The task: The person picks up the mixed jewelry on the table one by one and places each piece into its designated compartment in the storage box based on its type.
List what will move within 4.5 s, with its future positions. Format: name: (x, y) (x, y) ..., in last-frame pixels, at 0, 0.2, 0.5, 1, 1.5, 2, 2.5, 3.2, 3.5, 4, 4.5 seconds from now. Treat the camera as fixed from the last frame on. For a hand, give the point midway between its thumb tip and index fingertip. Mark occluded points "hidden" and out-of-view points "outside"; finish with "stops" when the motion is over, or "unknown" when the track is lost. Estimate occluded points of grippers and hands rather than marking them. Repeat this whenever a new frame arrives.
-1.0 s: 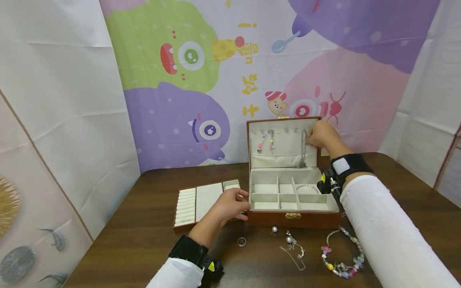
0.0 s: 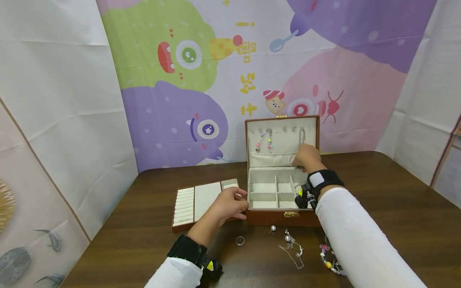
left hand: (246, 197) (246, 197) (249, 184) (267, 149) (266, 155) (268, 159) (267, 160) (266, 161) (266, 162) (271, 165) (273, 175)
right hand: (292, 160) (294, 161) (298, 155) (299, 149) (295, 144) (290, 140) (284, 139) (295, 152) (295, 154) (286, 162) (281, 177)

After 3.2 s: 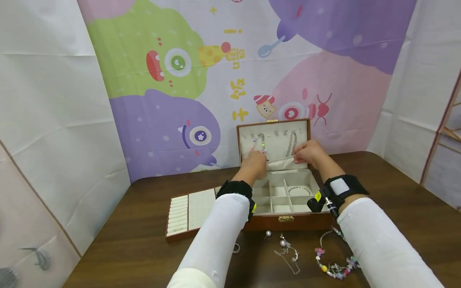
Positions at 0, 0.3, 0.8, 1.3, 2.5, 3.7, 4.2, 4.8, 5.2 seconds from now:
pearl stud earring: (282, 242) (282, 242) (282, 242) (282, 242) (282, 244) (282, 241) (278, 238) (254, 221) (230, 208)
left hand: (259, 165) (259, 166) (264, 168) (265, 179) (247, 217) (244, 216) (193, 193) (170, 204) (171, 206)
right hand: (288, 155) (287, 157) (278, 165) (273, 180) (278, 239) (277, 237) (273, 235) (250, 219) (226, 206)

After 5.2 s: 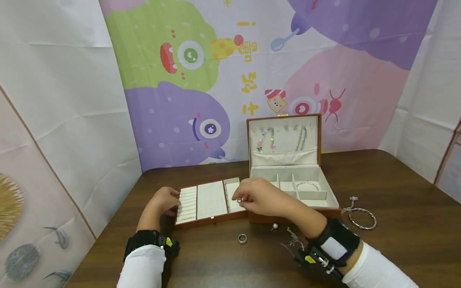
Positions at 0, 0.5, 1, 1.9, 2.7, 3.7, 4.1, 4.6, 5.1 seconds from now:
pearl stud earring: (239, 200) (224, 199) (223, 203) (221, 209) stops
right hand: (236, 198) (221, 196) (221, 201) (220, 205) (231, 204) (266, 221) (273, 222) (272, 223) (268, 223)

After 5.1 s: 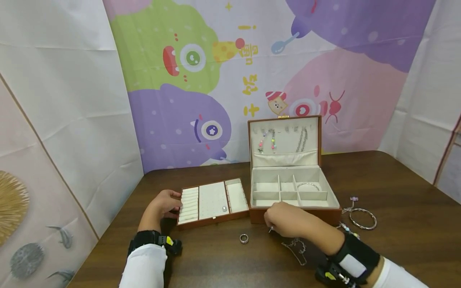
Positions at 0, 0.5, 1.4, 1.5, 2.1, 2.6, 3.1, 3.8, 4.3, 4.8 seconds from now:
pearl stud earring: (272, 229) (257, 210) (215, 200) (217, 204) hidden hidden (218, 209) stops
right hand: (269, 223) (254, 208) (213, 198) (215, 201) (216, 203) (217, 202) (218, 206) (227, 209) (238, 227) (239, 226)

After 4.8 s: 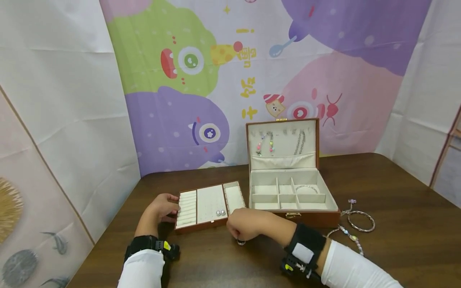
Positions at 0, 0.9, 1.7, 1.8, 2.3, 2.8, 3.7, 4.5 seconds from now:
silver ring: (241, 242) (197, 217) (187, 221) (187, 221) hidden hidden (189, 221) (189, 221)
right hand: (238, 230) (196, 214) (186, 216) (187, 216) (188, 217) (189, 219) (198, 212) (231, 214)

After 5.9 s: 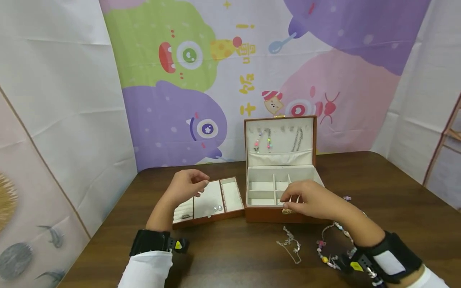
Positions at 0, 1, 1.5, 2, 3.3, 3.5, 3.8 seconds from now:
thin silver necklace with white beads: (291, 246) (295, 251) (297, 255) (295, 252) (291, 210) (288, 209) (283, 210)
left hand: (208, 180) (284, 242) (283, 245) (277, 240) (283, 177) stops
right hand: (278, 201) (300, 200) (299, 201) (300, 200) (286, 186) (282, 184) (284, 179)

